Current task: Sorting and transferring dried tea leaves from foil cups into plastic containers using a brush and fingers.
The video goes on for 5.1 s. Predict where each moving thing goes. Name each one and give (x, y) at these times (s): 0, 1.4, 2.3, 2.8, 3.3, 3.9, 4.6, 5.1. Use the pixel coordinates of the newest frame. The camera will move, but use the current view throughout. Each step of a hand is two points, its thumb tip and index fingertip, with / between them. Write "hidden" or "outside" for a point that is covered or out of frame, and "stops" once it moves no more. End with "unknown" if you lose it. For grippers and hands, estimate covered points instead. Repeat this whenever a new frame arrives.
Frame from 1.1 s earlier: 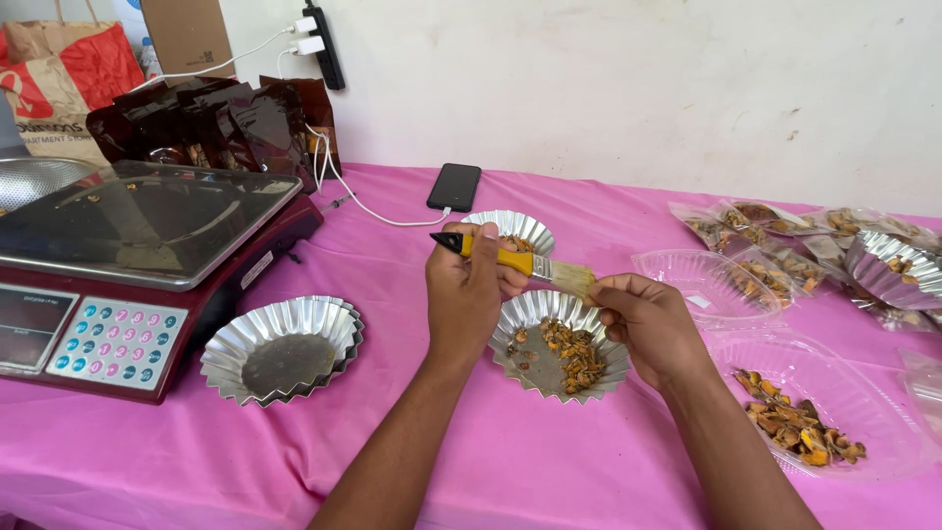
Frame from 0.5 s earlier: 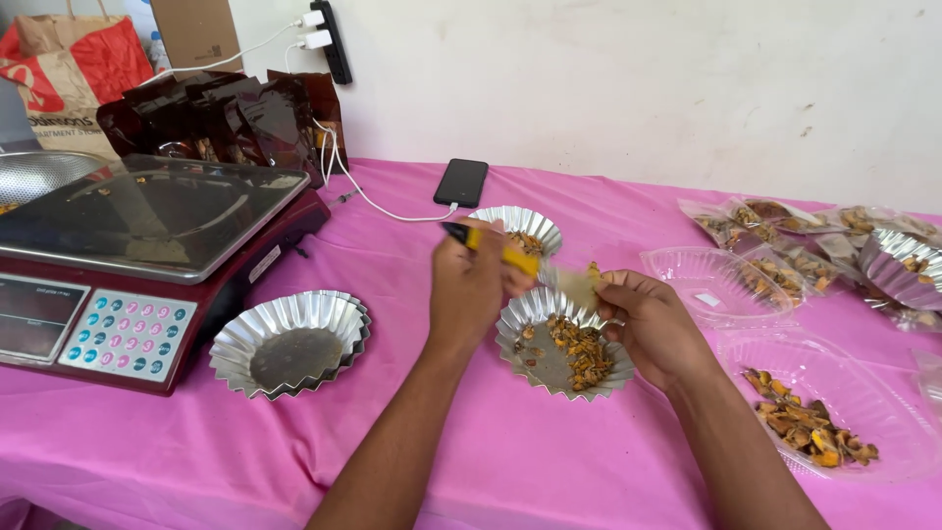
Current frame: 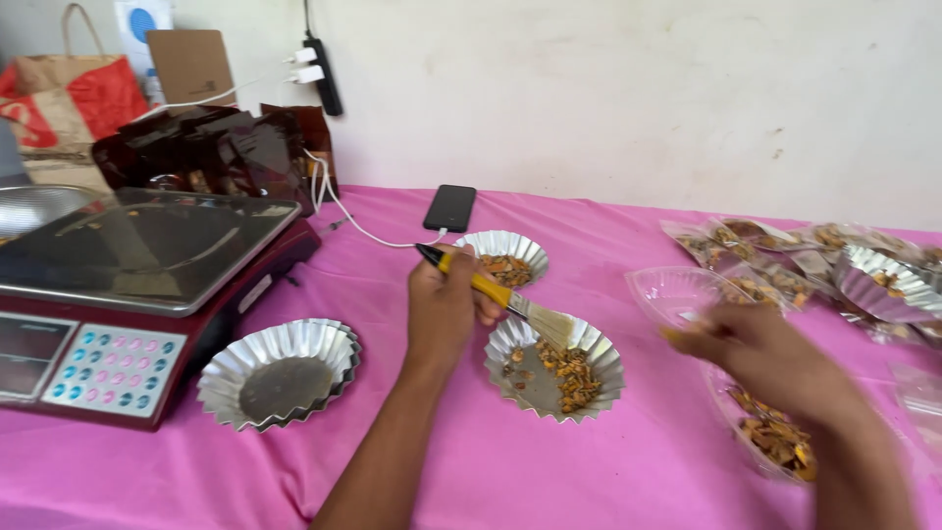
dried orange tea piece: hidden hidden hidden hidden hidden (568, 313) (602, 300) hidden
left hand: (468, 251)/(488, 280) (473, 256)/(492, 273) (483, 252)/(488, 274) (493, 262)/(495, 285) (480, 259)/(489, 277) stops
right hand: (670, 337)/(715, 362) (587, 311)/(571, 314) (785, 387)/(778, 360) (564, 355)/(562, 360) (549, 356)/(563, 361) (574, 305)/(563, 311) (610, 296)/(601, 304) (636, 379)/(616, 378)

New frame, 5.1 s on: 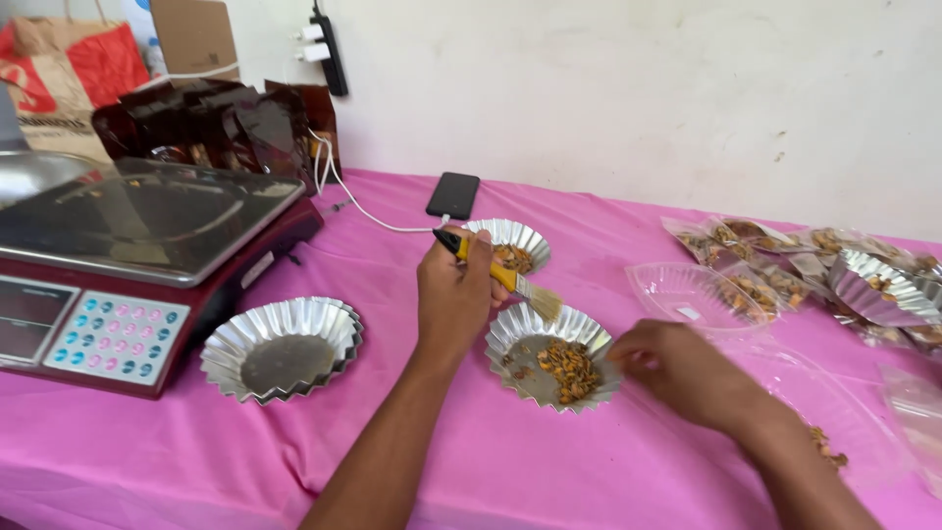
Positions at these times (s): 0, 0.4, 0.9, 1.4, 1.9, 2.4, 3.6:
dried orange tea piece: hidden hidden hidden (568, 335) (578, 309) hidden hidden
right hand: (628, 368)/(608, 367) (581, 359)/(586, 364) (580, 363)/(567, 364) (577, 342)/(565, 338) (580, 325)/(573, 300) (756, 388)/(748, 369) (584, 340)/(573, 353)

